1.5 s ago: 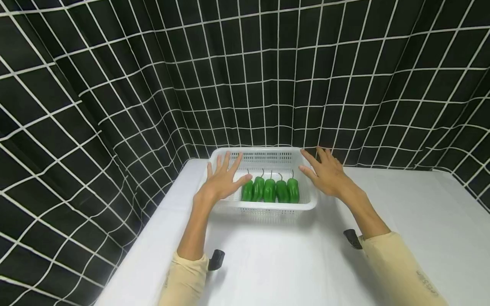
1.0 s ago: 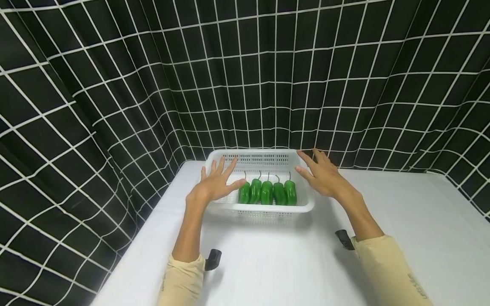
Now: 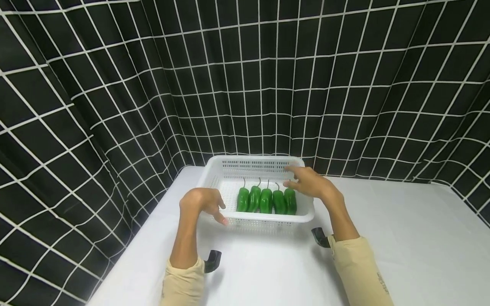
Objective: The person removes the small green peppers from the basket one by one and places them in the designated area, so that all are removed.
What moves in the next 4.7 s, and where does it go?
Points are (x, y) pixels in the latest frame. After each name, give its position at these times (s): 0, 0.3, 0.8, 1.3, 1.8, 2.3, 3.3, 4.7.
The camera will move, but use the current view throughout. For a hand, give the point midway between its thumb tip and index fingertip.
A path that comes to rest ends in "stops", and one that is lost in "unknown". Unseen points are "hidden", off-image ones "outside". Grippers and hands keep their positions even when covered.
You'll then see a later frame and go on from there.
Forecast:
green pepper: (290, 201) (290, 201) (289, 207) hidden hidden hidden (282, 196) (321, 170)
left hand: (230, 216) (223, 216) (222, 217) (221, 217) (222, 217) (222, 217) (223, 216) (207, 198)
right hand: (288, 175) (286, 186) (288, 198) (288, 203) (288, 206) (286, 205) (280, 188) (330, 161)

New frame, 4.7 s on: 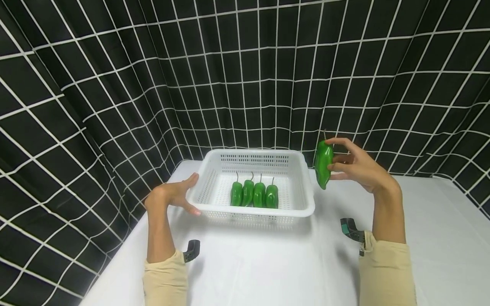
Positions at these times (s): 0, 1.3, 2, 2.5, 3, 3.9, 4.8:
green pepper: (323, 164) (325, 196) stops
right hand: (331, 155) (334, 189) (336, 188) (338, 182) (326, 172) (284, 177) (271, 197)

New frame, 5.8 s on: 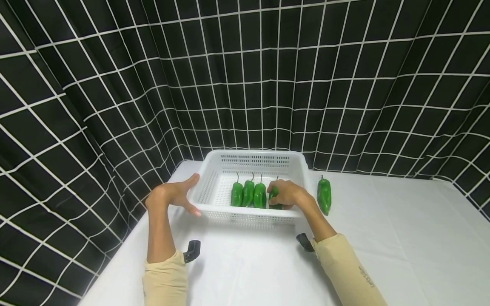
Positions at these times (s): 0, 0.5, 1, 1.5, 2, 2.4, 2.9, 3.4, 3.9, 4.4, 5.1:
green pepper: (275, 196) (275, 195) (277, 190) (291, 178) (312, 169) (329, 175) (340, 187) (338, 196) (337, 196) stops
right hand: (273, 198) (272, 192) (274, 184) (290, 172) (314, 163) (331, 165) (342, 178) (345, 186) (347, 194) stops

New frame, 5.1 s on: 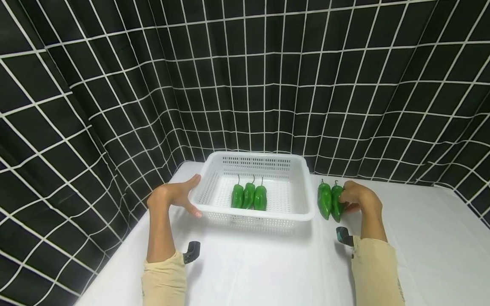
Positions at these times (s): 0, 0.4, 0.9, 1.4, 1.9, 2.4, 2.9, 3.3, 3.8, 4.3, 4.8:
green pepper: (260, 198) (260, 198) (260, 198) (260, 198) (260, 198) (260, 198) (260, 198) (262, 198) (267, 199) (267, 196) (262, 187)
right hand: (348, 201) (350, 197) (334, 178) (308, 174) (290, 175) (272, 186) (263, 203) (263, 207) (272, 209) (273, 203) (269, 182)

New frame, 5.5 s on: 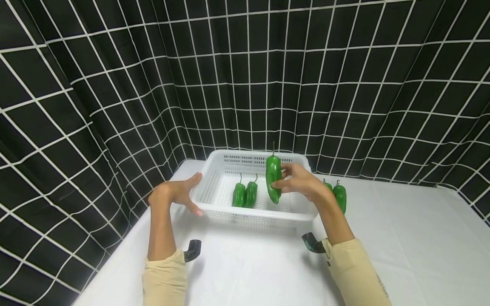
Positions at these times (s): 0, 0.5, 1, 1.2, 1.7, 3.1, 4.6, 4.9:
green pepper: (273, 178) (284, 174) (305, 166) (312, 166) (336, 168) (355, 204) (353, 207) (352, 207)
right hand: (278, 178) (288, 173) (310, 164) (319, 163) (343, 164) (364, 202) (367, 201) (371, 188)

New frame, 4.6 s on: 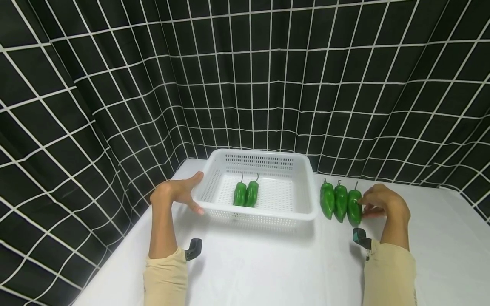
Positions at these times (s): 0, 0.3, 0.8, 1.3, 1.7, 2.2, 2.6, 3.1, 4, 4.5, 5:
green pepper: (252, 193) (252, 193) (252, 193) (252, 193) (252, 193) (252, 193) (251, 193) (254, 194) (261, 195) (260, 187) (262, 182)
right hand: (368, 201) (372, 188) (341, 168) (315, 164) (288, 171) (264, 189) (258, 199) (262, 203) (271, 200) (269, 186) (271, 185)

